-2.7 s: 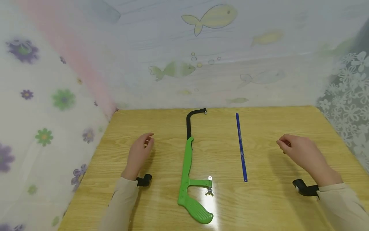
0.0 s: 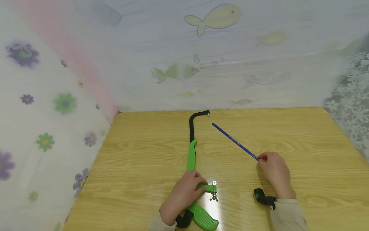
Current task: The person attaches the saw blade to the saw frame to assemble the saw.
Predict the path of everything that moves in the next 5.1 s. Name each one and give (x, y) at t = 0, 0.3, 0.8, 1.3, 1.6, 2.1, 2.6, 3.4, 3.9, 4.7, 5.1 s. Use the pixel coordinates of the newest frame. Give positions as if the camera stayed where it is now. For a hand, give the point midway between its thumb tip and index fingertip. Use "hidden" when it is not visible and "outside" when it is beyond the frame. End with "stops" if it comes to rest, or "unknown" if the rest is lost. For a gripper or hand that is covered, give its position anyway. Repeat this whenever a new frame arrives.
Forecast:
blue saw blade: (238, 143) (235, 144) (244, 150) (243, 149) (240, 147) (231, 146) (223, 147) (218, 147) (218, 147) (212, 147) (211, 148)
right hand: (257, 160) (256, 160) (254, 164) (245, 161) (242, 158) (232, 158) (225, 158) (220, 158) (220, 157) (211, 163) (211, 164)

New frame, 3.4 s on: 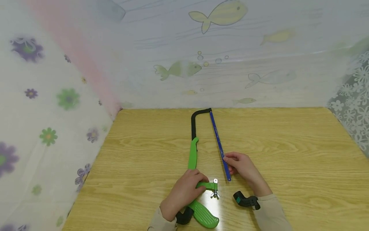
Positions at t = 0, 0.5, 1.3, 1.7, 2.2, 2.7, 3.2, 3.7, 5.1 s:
right hand: (222, 157) (221, 156) (213, 161) (213, 163) (213, 164) (213, 163) (213, 162) (215, 159) (220, 183)

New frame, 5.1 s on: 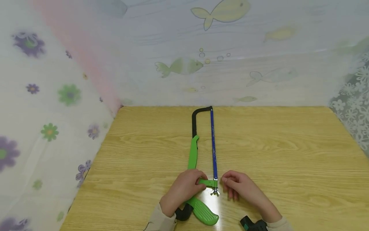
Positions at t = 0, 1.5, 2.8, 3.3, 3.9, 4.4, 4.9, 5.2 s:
right hand: (219, 181) (217, 194) stops

